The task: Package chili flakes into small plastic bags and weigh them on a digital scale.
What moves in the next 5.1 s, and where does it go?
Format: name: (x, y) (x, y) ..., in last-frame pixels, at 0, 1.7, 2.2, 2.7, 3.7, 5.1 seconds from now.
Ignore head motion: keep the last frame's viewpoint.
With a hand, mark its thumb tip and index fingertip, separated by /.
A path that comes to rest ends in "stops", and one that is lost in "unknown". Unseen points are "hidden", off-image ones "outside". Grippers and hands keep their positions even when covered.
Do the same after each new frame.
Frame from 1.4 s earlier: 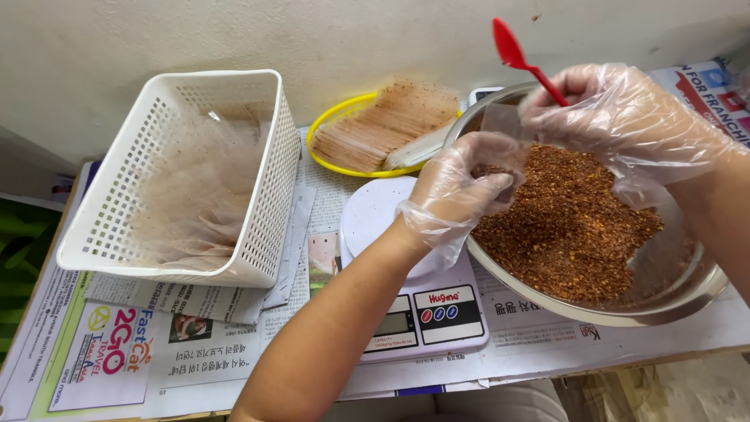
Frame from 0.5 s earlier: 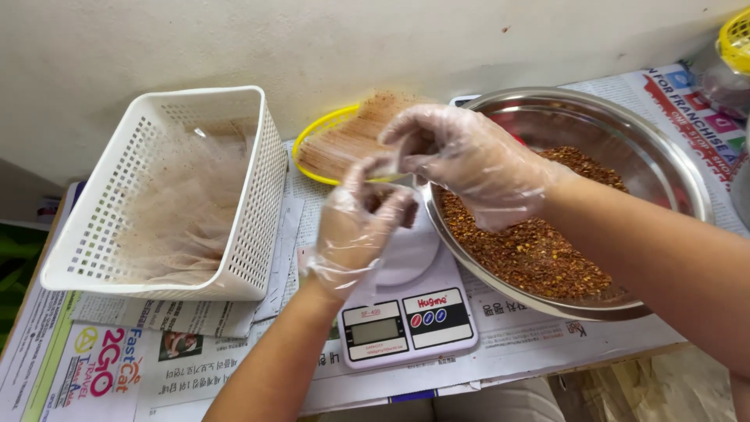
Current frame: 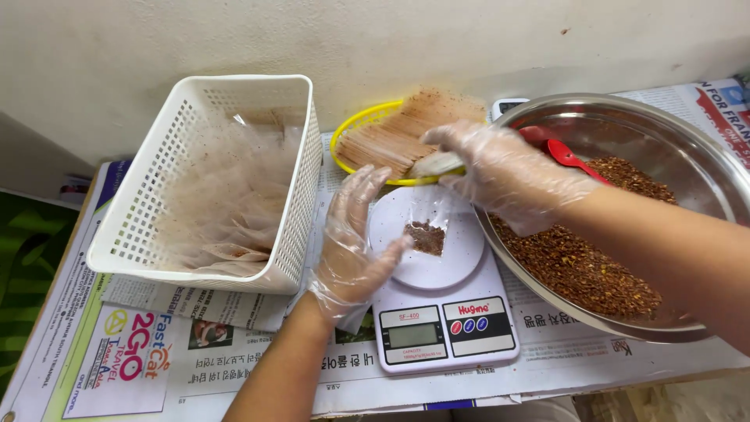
small clear plastic bag: (428, 225) (428, 225) (430, 227) (378, 194) hidden hidden
left hand: (408, 235)/(381, 165) (427, 261)/(400, 186) (420, 258)/(400, 189) (397, 222)/(356, 179) (369, 215)/(321, 170) (385, 196)/(383, 163)
right hand: (451, 181)/(420, 139) (445, 177)/(437, 175) (435, 206)/(434, 202) (382, 186)/(394, 191) (279, 145)/(279, 155) (636, 298)/(606, 283)

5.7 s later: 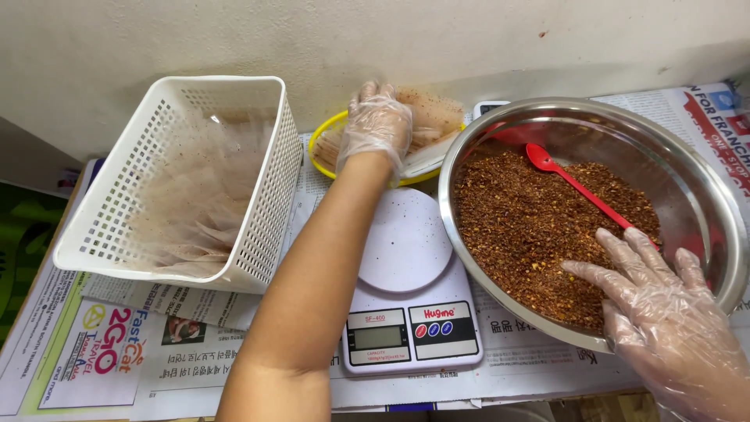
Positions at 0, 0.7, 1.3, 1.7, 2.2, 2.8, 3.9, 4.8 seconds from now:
red plastic spoon: (589, 193) (589, 193) (589, 193) (589, 193) (589, 193) (589, 193) (589, 193) (638, 168)
small clear plastic bag: hidden hidden hidden hidden hidden (423, 121) (432, 196) (436, 198)
left hand: (422, 131)/(404, 120) (382, 128)/(384, 122) (366, 127)/(378, 122) (368, 133)/(376, 131) (373, 107)/(377, 105) (396, 106)/(393, 125) (398, 194)/(411, 206) (403, 197)/(414, 211)
right hand: (614, 309)/(570, 264) (610, 309)/(565, 265) (605, 308)/(565, 268) (604, 308)/(563, 266) (601, 304)/(568, 263) (587, 301)/(577, 243) (580, 182)/(588, 190) (660, 151)/(641, 164)

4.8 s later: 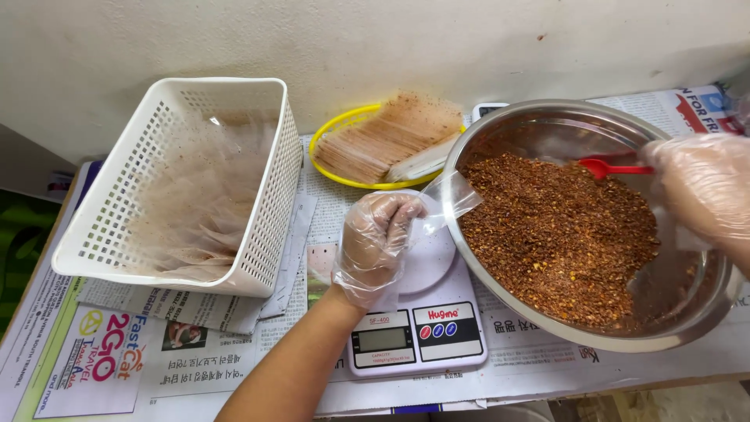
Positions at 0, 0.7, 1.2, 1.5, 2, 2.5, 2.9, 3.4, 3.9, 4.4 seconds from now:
red plastic spoon: (639, 170) (591, 171) (597, 191) (592, 153) (558, 160) (544, 153) (576, 121) (567, 179) stops
small clear plastic bag: (446, 202) (459, 199) (501, 173) (488, 178) (488, 180) (487, 196) (459, 209) (408, 215) (373, 229) (377, 238)
left hand: (413, 201)/(423, 215) (424, 199)/(435, 213) (467, 170)/(474, 189) (456, 175)/(464, 192) (462, 178)/(472, 180) (474, 203)/(503, 169) (451, 228)/(477, 202) (430, 232)/(426, 209) (336, 185)/(334, 168) (368, 206)/(299, 133)
right hand: (661, 153)/(642, 166) (606, 176)/(590, 174) (608, 198)/(595, 193) (627, 167)/(612, 157) (597, 163)/(572, 157) (571, 142)/(601, 118) (603, 116)/(592, 115) (494, 180)/(482, 147) (390, 209)/(378, 184) (432, 190)/(432, 162)

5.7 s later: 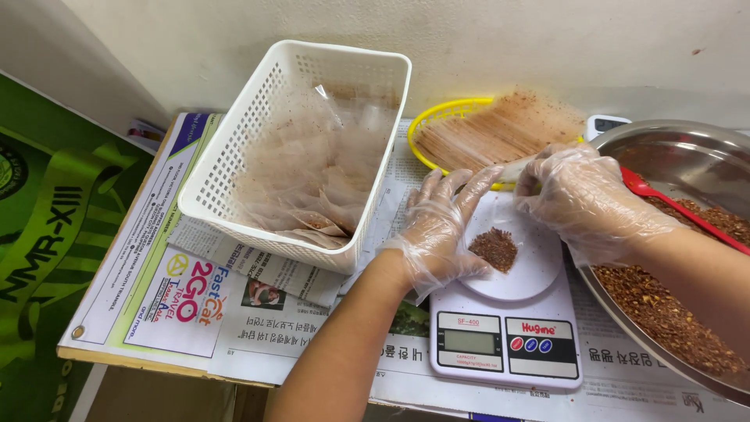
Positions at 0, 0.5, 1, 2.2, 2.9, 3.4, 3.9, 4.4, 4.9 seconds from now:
small clear plastic bag: (502, 236) (467, 181) (351, 57) hidden hidden hidden hidden hidden hidden
small clear plastic bag: hidden hidden hidden hidden hidden hidden (575, 92) (615, 223) (618, 184)
left hand: (489, 276)/(496, 170) (498, 214)/(475, 142) (463, 190)/(434, 135) (497, 225)/(486, 170) (497, 225)/(483, 175) (499, 224)/(485, 176) (503, 226)/(494, 171) (615, 219)/(611, 199) (598, 175)/(581, 174)
right hand: (515, 205)/(520, 206) (498, 157)/(491, 133) (400, 26)/(373, 38) (549, 101)/(539, 109) (536, 143)/(554, 140) (558, 129)/(552, 128) (603, 107)/(604, 106) (625, 209)/(623, 213) (716, 198)/(716, 214)

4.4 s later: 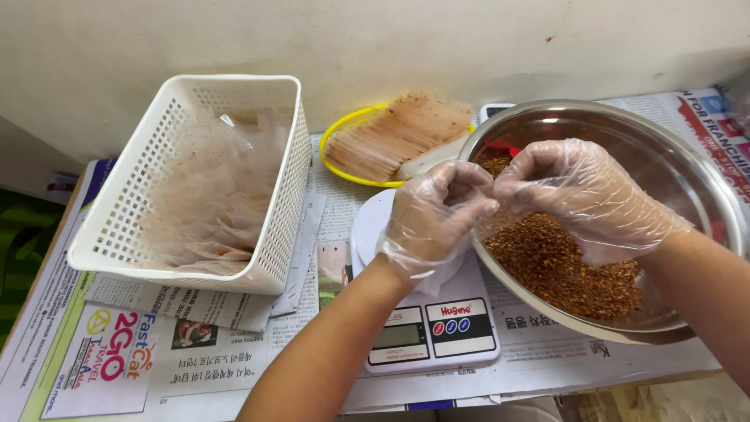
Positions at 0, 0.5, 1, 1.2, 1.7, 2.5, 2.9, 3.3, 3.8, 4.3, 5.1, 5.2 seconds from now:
red plastic spoon: (570, 180) (570, 180) (565, 178) (588, 163) (582, 167) (606, 169) (591, 160) (587, 169) (585, 139) (593, 113) (581, 170) (580, 176)
small clear plastic bag: (495, 209) (489, 173) (493, 172) (489, 169) (478, 161) (486, 180) (489, 191) (496, 195) (506, 196) (488, 170) (471, 186) (454, 168)
left hand: (492, 204)/(487, 187) (466, 168)/(457, 168) (461, 163)/(451, 177) (457, 161)/(453, 168) (450, 153)/(449, 167) (460, 169)/(465, 182) (465, 178)/(470, 192) (473, 182)/(476, 194) (481, 193)/(505, 172) (484, 199)/(500, 185) (493, 204)/(490, 180) (468, 191)/(466, 168)
right hand: (500, 195)/(501, 198) (586, 170)/(590, 184) (582, 181)/(582, 186) (608, 177)/(598, 168) (595, 168)/(572, 165) (617, 177)/(597, 172) (603, 171)/(590, 162) (603, 172)/(581, 173) (593, 172)/(546, 153) (609, 129)/(592, 118) (455, 180)/(467, 164) (452, 168)/(454, 137)

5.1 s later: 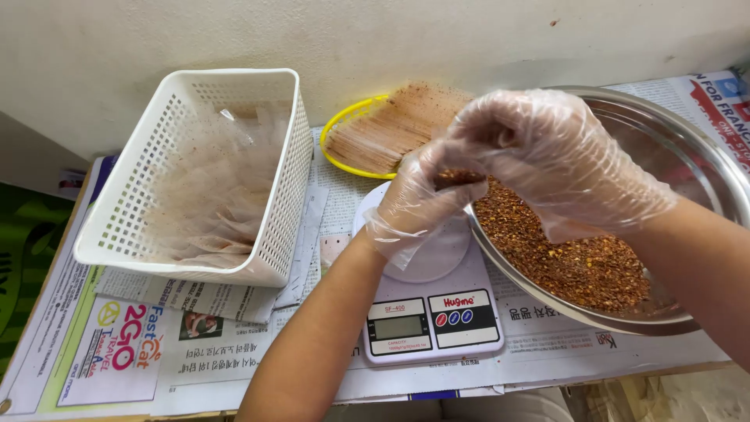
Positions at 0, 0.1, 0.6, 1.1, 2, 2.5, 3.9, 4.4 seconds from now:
red plastic spoon: (577, 153) (575, 159) (570, 189) (570, 189) (570, 189) (570, 189) hidden hidden
small clear plastic bag: (459, 170) (441, 152) (402, 229) (399, 231) (399, 231) (386, 216) hidden hidden
left hand: (486, 188)/(482, 164) (460, 176)/(457, 153) (377, 210)/(378, 195) (389, 231)/(338, 153) (403, 269)/(369, 157) (397, 247)/(355, 152) (357, 195)/(346, 155) (354, 204)/(353, 162)
right hand: (442, 164)/(455, 147) (440, 152)/(441, 120) (429, 204)/(397, 166) (446, 164)/(452, 160) (415, 204)/(433, 192) (392, 191)/(397, 188) (240, 111)/(227, 125) (212, 141)/(236, 134)

